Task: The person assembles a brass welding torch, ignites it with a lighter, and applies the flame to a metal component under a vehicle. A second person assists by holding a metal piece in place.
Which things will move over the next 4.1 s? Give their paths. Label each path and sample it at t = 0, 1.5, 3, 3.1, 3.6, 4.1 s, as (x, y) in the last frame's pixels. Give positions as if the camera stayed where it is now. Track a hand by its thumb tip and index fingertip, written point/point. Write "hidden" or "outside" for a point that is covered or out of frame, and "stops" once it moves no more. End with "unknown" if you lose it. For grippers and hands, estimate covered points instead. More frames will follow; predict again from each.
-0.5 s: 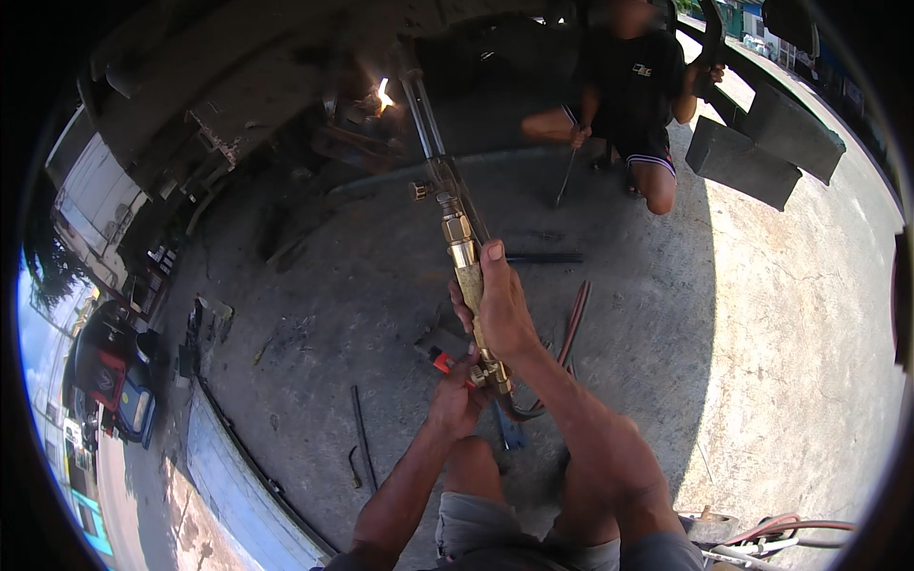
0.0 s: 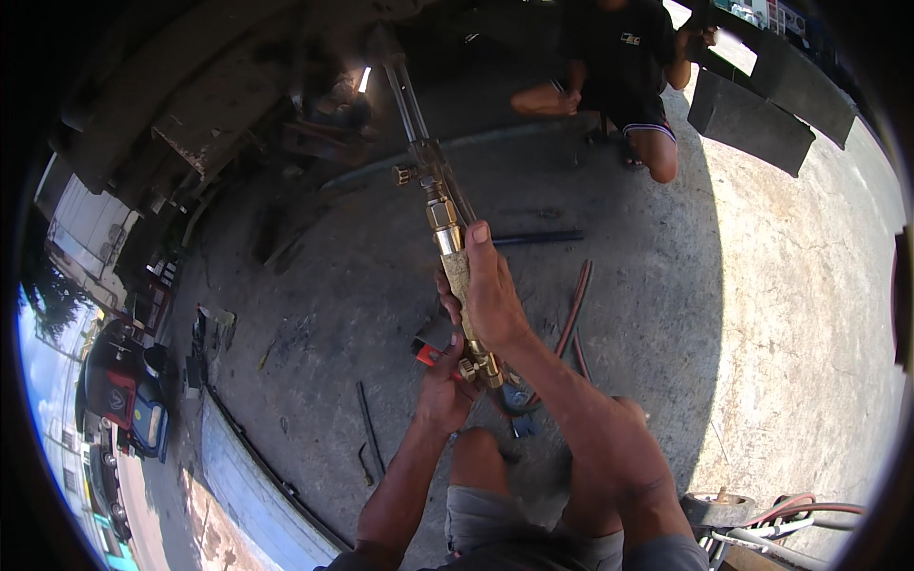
red lighter: (427, 353) (471, 408) (474, 399) (474, 399) (471, 400) (460, 406)
left hand: (451, 336)/(479, 335) (485, 376)/(470, 365) (491, 370)/(477, 365) (490, 370)/(477, 365) (488, 370)/(476, 363) (481, 373)/(474, 370)

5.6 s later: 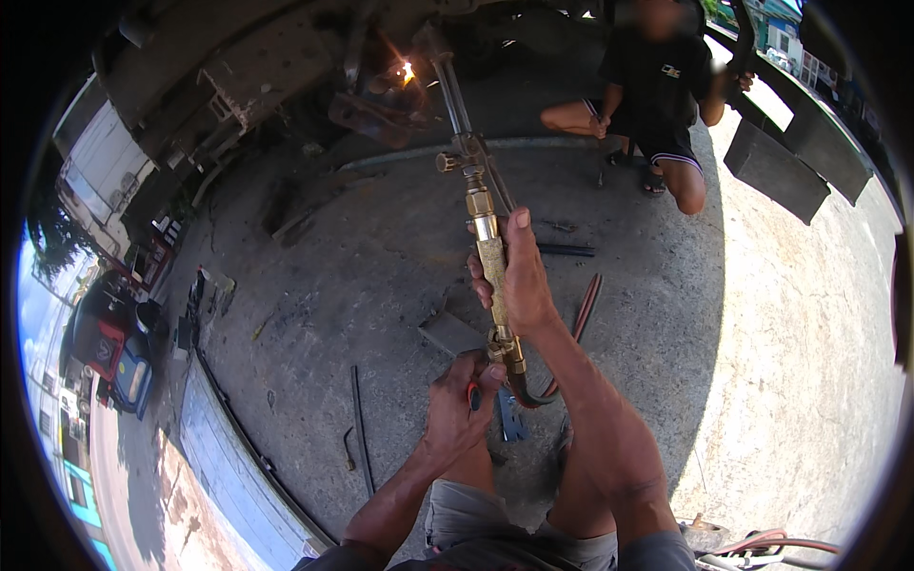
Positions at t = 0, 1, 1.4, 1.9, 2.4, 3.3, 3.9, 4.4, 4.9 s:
red lighter: (473, 395) (473, 403) (473, 397) (474, 396) (483, 397) (459, 354) (466, 348) (468, 349) (437, 351)
left hand: (498, 369)/(486, 360) (498, 375)/(487, 366) (499, 369)/(485, 361) (500, 368)/(488, 359) (504, 370)/(492, 368) (485, 339)/(505, 341) (493, 333)/(515, 336) (493, 333)/(516, 337) (456, 328)/(482, 332)
right hand: (528, 208)/(471, 237) (537, 212)/(470, 243) (536, 207)/(467, 237) (536, 206)/(475, 239) (539, 211)/(480, 245) (511, 219)/(468, 249) (511, 217)/(476, 262) (512, 218)/(472, 249) (513, 217)/(472, 244)

